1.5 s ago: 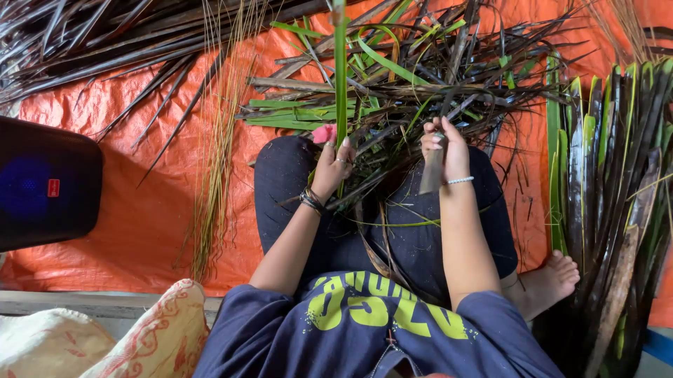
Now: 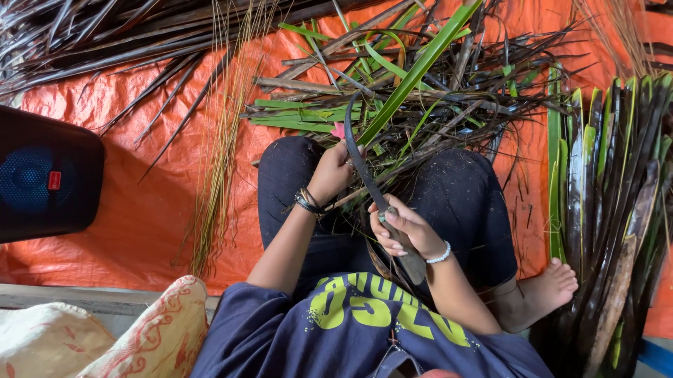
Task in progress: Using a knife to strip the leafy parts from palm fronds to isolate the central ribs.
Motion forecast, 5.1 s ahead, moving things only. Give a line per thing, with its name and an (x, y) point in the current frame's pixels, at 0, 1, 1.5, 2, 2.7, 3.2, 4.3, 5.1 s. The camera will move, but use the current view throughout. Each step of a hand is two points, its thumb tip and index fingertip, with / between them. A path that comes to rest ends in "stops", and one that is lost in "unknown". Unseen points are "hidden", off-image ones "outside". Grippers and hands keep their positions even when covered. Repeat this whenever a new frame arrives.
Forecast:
curved knife with wooden handle: (373, 189) (376, 188) (381, 180) (382, 173) (381, 169) (381, 169) (372, 163) (377, 166)
green palm leaflet with central rib: (419, 71) (422, 69) (442, 54) (504, 91) (500, 70) (476, 70) (441, 71) (501, 88)
left hand: (364, 148)/(363, 153) (347, 156)/(357, 162) (344, 147)/(343, 154) (349, 150)/(357, 141) (365, 159)/(363, 170) (359, 155)/(358, 160) (360, 158)/(367, 162) (348, 152)/(344, 160)
right hand: (386, 213)/(370, 210) (394, 199)/(369, 201) (401, 196)/(377, 200) (391, 179)/(378, 191) (392, 188)/(376, 153) (389, 182)/(379, 144) (385, 183)/(372, 150) (386, 171)/(372, 141)

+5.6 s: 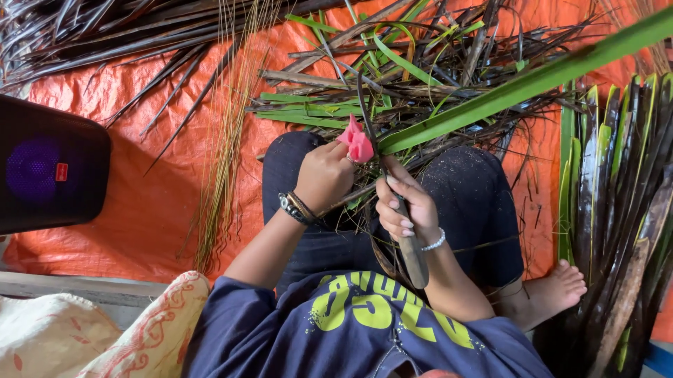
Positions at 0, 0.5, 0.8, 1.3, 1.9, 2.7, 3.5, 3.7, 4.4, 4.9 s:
curved knife with wooden handle: (384, 176) (372, 158) (369, 159) (432, 129) (480, 114) (487, 113) (499, 120) stops
green palm leaflet with central rib: (515, 91) (513, 119) (509, 99) (489, 106) (443, 99) (385, 124) (304, 130) (142, 141) (132, 14) (315, 10)
left hand: (351, 159)/(346, 171) (347, 156)/(336, 166) (345, 157)/(333, 168) (315, 162)/(312, 170) (243, 137)/(246, 135) (125, 160)/(133, 154) (86, 167)/(96, 152) (72, 181)/(76, 165) (184, 124)/(194, 118) (304, 100)/(308, 93)
right hand: (393, 181)/(377, 146) (377, 175)/(366, 148) (372, 177)/(368, 148) (431, 151)/(425, 136) (478, 125)/(483, 100) (486, 123)/(492, 102) (502, 125)/(505, 106) (498, 127)/(499, 109) stops

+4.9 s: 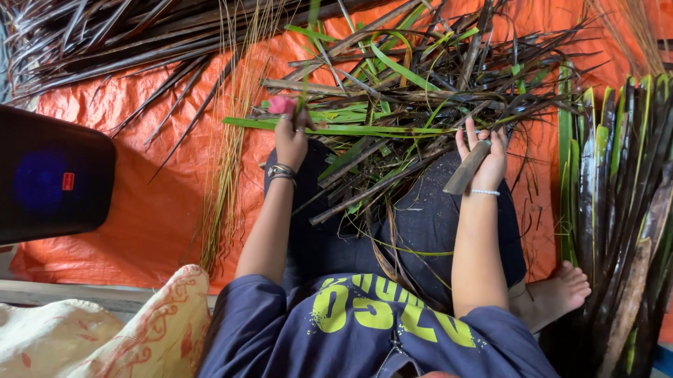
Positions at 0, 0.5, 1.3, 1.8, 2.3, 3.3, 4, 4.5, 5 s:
curved knife with wooden handle: (498, 128) (497, 128) (412, 143) (373, 175) (391, 176) (376, 198) (374, 180) (389, 168) (412, 159)
green palm leaflet with central rib: (312, 26) (310, 38) (431, 68) (497, 87) (503, 131) (500, 174) (498, 136) (492, 125) (486, 129)
left hand: (303, 113)/(308, 106) (297, 113)/(301, 110) (362, 151)/(361, 149) (364, 167)/(370, 147) (370, 172)/(372, 153) (360, 185)/(362, 191) (363, 180)/(348, 186) (352, 178)/(342, 190) (334, 176)/(326, 185)
right hand: (492, 132)/(495, 120) (493, 132)/(497, 120) (414, 172)/(413, 137) (380, 187)/(374, 152) (401, 192)/(389, 151) (398, 216)/(379, 183) (385, 200)/(374, 169) (400, 188)/(391, 159) (418, 177)/(412, 146)

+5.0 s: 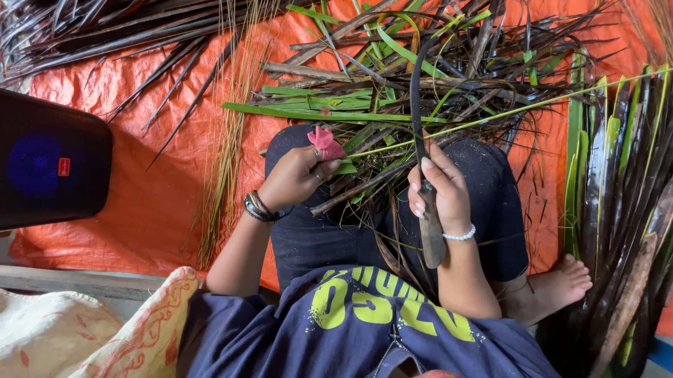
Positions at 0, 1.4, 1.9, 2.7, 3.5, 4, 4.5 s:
curved knife with wooden handle: (420, 147) (531, 137) (610, 156) (425, 141) (402, 158) (397, 165) (391, 171)
green palm leaflet with central rib: (500, 116) (447, 130) (373, 136) (451, 61) (530, 102) (529, 111) (528, 125)
left hand: (338, 163)/(329, 172) (228, 142)/(227, 142) (138, 161)/(150, 149) (370, 144)/(371, 142) (383, 157)/(376, 155) (377, 162)/(373, 155) (368, 164)/(368, 168)
right hand: (425, 166)/(420, 133) (532, 150)/(540, 123) (613, 157)/(627, 135) (432, 167)/(412, 156) (408, 170)/(400, 138) (403, 174)/(394, 144) (403, 188)/(389, 156)

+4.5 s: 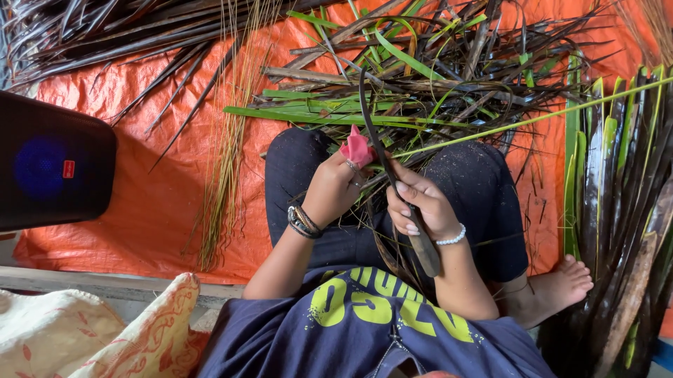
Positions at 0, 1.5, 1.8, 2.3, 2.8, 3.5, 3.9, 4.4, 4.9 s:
curved knife with wooden handle: (388, 170) (498, 131) (562, 141) (665, 200) (426, 132) (386, 155) (459, 135) (448, 139) (387, 172)
green palm leaflet with central rib: (520, 123) (500, 121) (447, 122) (153, 50) (379, 54) (513, 120) (499, 111) (499, 114) (500, 118)
left hand: (366, 163)/(366, 168) (304, 148)/(311, 154) (233, 137)/(245, 135) (108, 168)/(116, 151) (335, 127)/(337, 122) (368, 160)/(366, 156) (340, 161)/(336, 170) (336, 167)/(332, 172) (333, 167)/(326, 175)
right hand: (400, 186)/(386, 155) (494, 157)/(507, 121) (558, 155)/(584, 119) outside (421, 180)/(426, 137) (394, 174)/(387, 143) (459, 157)/(462, 121) (452, 157)/(455, 119) (397, 181)/(389, 145)

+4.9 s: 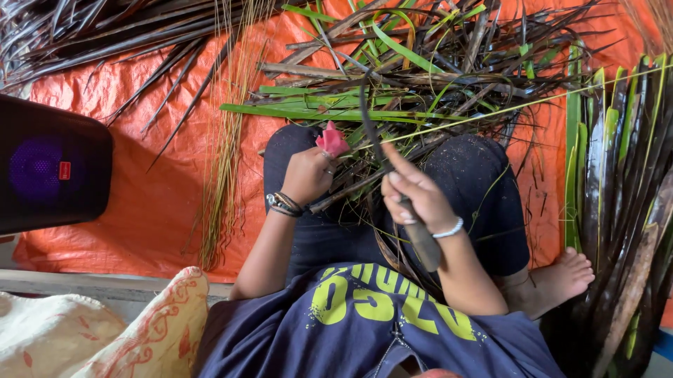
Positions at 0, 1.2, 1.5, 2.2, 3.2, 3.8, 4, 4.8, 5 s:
curved knife with wooden handle: (386, 168) (391, 162) (453, 128) (456, 136) (445, 133) (376, 170) (366, 177) (450, 117) (432, 128)
green palm leaflet with central rib: (500, 111) (480, 110) (476, 103) (463, 102) (460, 96) (452, 88) (436, 88) (460, 93) (454, 96)
left hand: (331, 164)/(325, 172) (354, 165)/(347, 178) (337, 165)/(332, 170) (340, 166)/(337, 179) (342, 184)/(342, 173) (363, 178)/(366, 173) (363, 178)/(364, 173) (325, 179)/(328, 178) (354, 184)/(357, 179)
right hand: (396, 177)/(387, 141) (405, 178)/(393, 143) (458, 148)/(450, 106) (459, 148)/(453, 104) (453, 147)/(441, 103) (390, 188)/(371, 157) (381, 192)/(363, 165) (457, 134)/(447, 93) (442, 147)/(429, 108)

